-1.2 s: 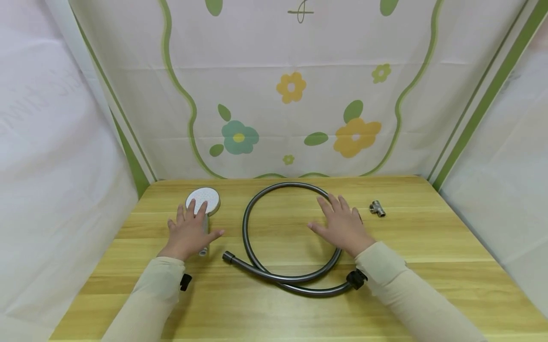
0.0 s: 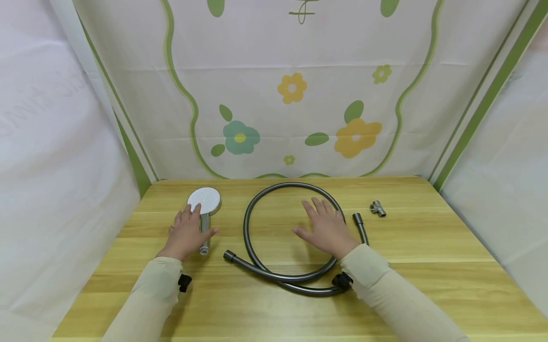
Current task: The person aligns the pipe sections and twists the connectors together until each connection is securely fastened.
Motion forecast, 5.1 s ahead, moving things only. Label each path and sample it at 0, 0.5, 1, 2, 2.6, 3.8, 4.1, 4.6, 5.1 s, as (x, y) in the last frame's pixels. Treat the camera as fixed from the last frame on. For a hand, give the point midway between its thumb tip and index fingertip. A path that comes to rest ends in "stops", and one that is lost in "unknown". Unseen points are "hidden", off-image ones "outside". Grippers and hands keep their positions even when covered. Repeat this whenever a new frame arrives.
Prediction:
right hand: (298, 216) (290, 218) (279, 222) (261, 226) (250, 232) (232, 246) (228, 249) (228, 255) (228, 259)

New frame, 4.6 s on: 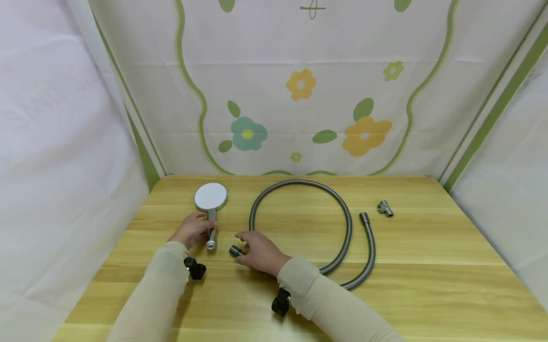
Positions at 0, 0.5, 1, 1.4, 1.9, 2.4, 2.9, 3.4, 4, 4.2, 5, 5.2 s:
chrome shower head with white face: (211, 205) (211, 205) (212, 204) (213, 204) (213, 203) (214, 204) (213, 204) (213, 199) (211, 189) (212, 187) (213, 179) (212, 179)
left hand: (208, 220) (209, 220) (209, 219) (210, 220) (211, 220) (211, 219) (210, 218) (211, 215) (213, 209) (214, 207) (218, 202) (219, 200)
right hand: (233, 250) (233, 254) (235, 254) (236, 254) (235, 254) (235, 255) (234, 256) (234, 253) (236, 247) (237, 245) (241, 237) (243, 235)

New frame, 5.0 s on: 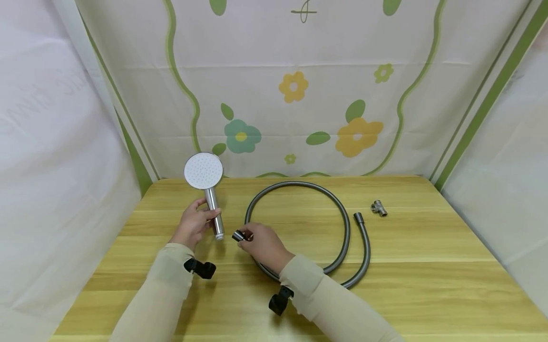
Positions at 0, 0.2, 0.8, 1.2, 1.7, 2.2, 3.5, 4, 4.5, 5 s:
chrome shower head with white face: (207, 182) (206, 182) (204, 176) (207, 173) stops
left hand: (213, 205) (214, 203) (215, 198) (217, 194) (220, 191) (223, 190) (228, 188) stops
right hand: (237, 240) (238, 238) (244, 235) (247, 233) (248, 230) (248, 228) (251, 224) unknown

